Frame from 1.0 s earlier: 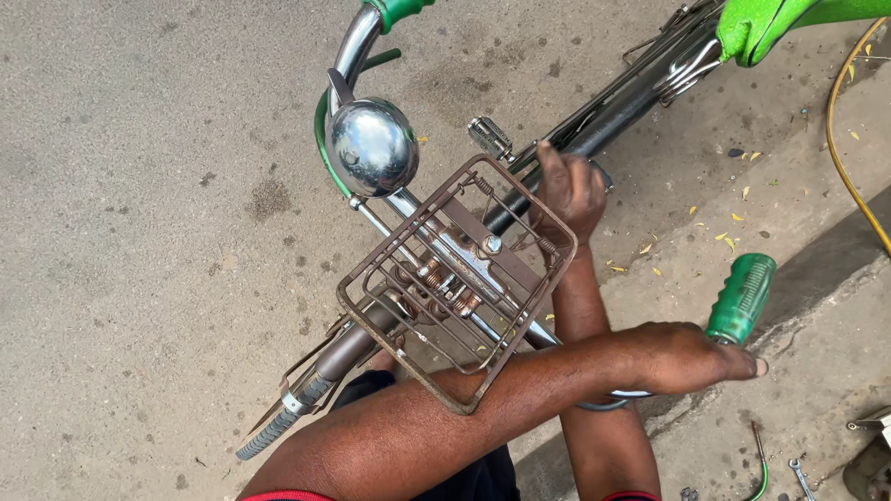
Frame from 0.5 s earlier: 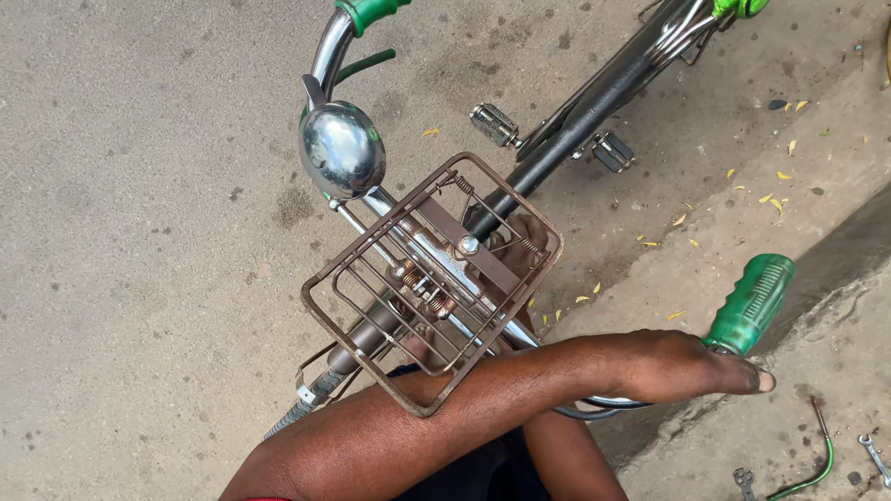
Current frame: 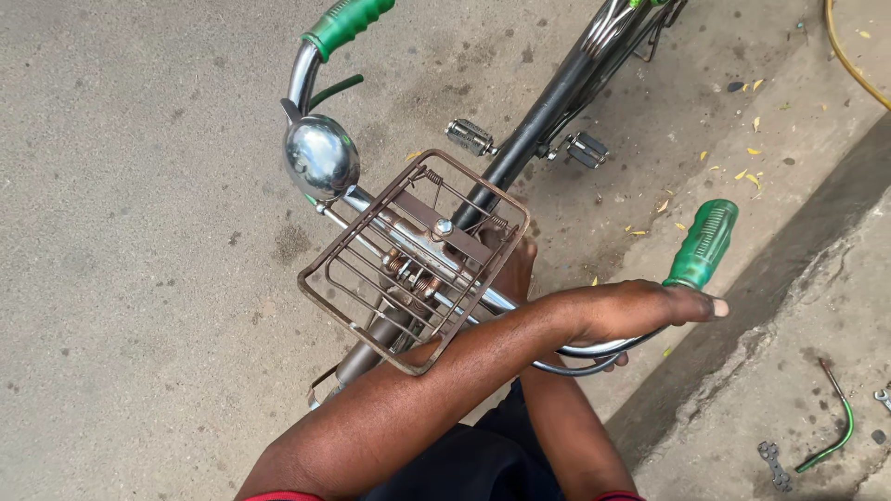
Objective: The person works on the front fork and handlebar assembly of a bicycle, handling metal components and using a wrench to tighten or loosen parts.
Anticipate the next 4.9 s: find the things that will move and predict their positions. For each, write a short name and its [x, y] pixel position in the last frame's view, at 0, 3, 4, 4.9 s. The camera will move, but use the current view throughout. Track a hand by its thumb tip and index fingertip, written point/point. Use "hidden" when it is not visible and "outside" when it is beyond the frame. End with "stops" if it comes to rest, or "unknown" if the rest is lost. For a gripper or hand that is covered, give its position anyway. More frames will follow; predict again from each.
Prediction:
bicycle with green seat and grips: [443, 230] [534, 190] [409, 223] [422, 209]
flat multi-hole spanner: [773, 463] [747, 470] hidden hidden
left hand: [715, 312]/[684, 310] [471, 291]/[459, 288] [357, 342]/[373, 326] [360, 319]/[358, 315]
right hand: [499, 238]/[500, 220] [753, 480]/[755, 481] [390, 353]/[377, 341] [384, 318]/[369, 309]

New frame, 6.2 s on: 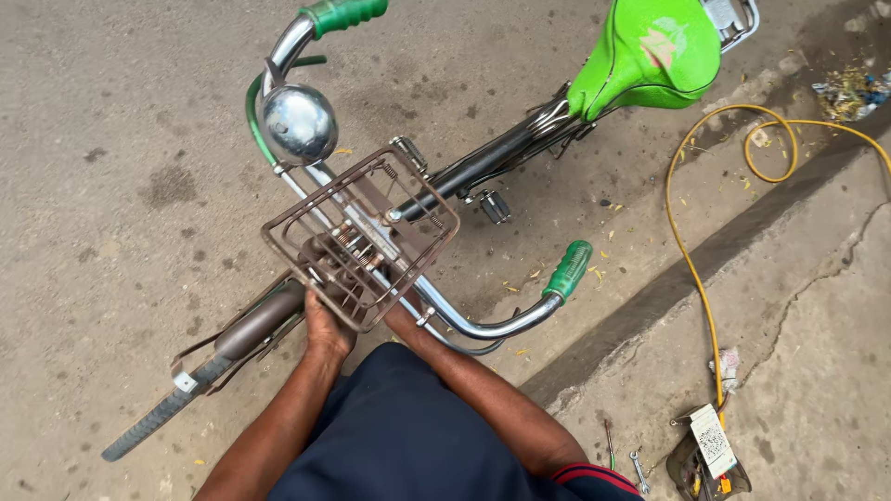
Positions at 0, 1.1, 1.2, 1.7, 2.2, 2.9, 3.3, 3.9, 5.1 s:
bicycle with green seat and grips: [394, 216] [406, 206] [406, 208] [412, 215] [375, 238] [301, 238] [297, 240] [333, 240] [281, 221]
flat multi-hole spanner: hidden [526, 286] [607, 279] [619, 311] hidden hidden hidden hidden [360, 308]
left hand: [310, 276]/[347, 274] [311, 278]/[337, 283] [316, 279]/[347, 278] [322, 277]/[356, 279] [328, 282]/[359, 288] [328, 292]/[357, 299] [330, 294]/[354, 302] [360, 330]/[390, 296] [337, 302]/[360, 303]
right hand: [371, 280]/[373, 269] [551, 265]/[526, 267] [614, 265]/[580, 257] [614, 294]/[603, 276] [458, 336]/[446, 350] [395, 301]/[394, 287] [376, 295]/[373, 285] [392, 302]/[374, 303] [355, 325]/[359, 319]

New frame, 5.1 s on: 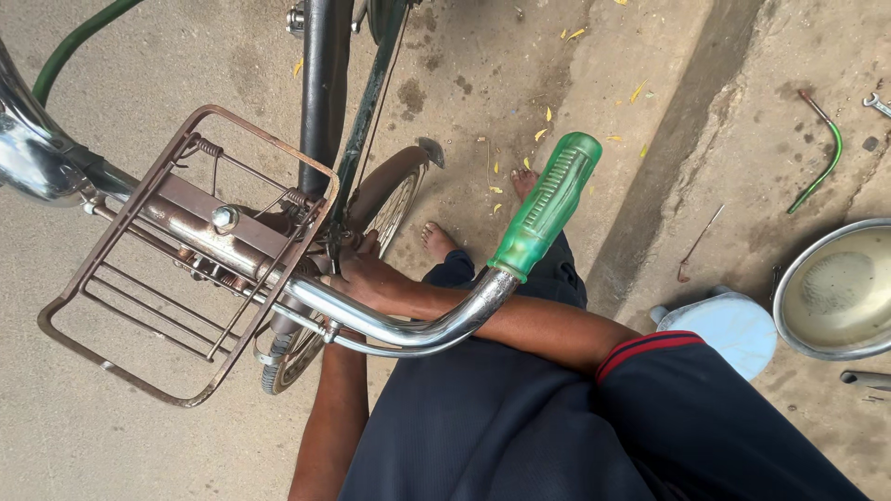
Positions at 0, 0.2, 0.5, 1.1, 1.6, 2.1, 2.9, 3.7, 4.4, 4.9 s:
bicycle with green seat and grips: [226, 218] [241, 209] [253, 199] [254, 211] [270, 206] [295, 178] [341, 136] [382, 93] [395, 98] [379, 104]
flat multi-hole spanner: [336, 256] hidden hidden hidden hidden hidden [411, 273] hidden hidden hidden
left hand: [321, 259]/[346, 239] [323, 258]/[347, 240] [332, 255]/[356, 238] [329, 258]/[349, 244] [326, 251]/[353, 239] [323, 250]/[360, 234] [312, 245]/[365, 232] [317, 234]/[383, 210] stops
right hand: [342, 277]/[346, 263] [335, 274]/[342, 281] [333, 280]/[332, 293] [360, 257]/[368, 225] [366, 243]/[369, 223] [367, 263]/[375, 257] [393, 244]/[392, 250] [373, 238]/[371, 226] [390, 234]/[395, 248] [375, 233]/[385, 228]

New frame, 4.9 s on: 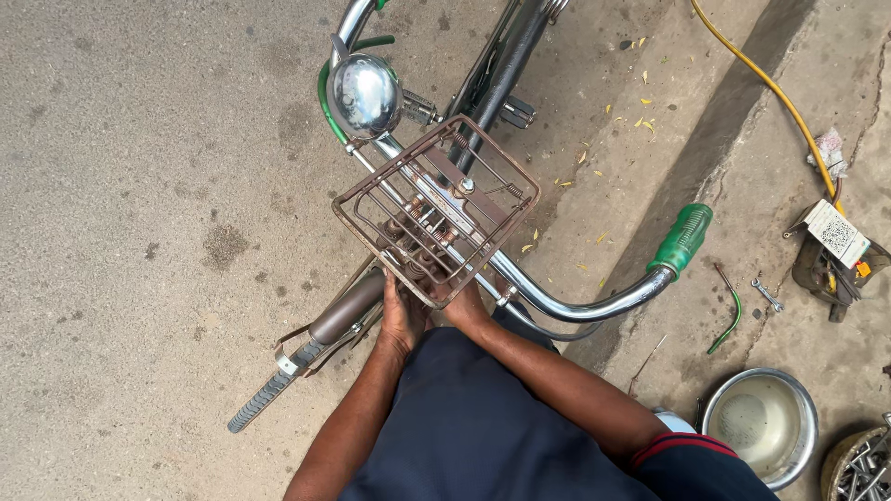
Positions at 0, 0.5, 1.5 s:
right hand: [426, 279]/[431, 278] [425, 273]/[428, 260] [447, 258]/[434, 259]

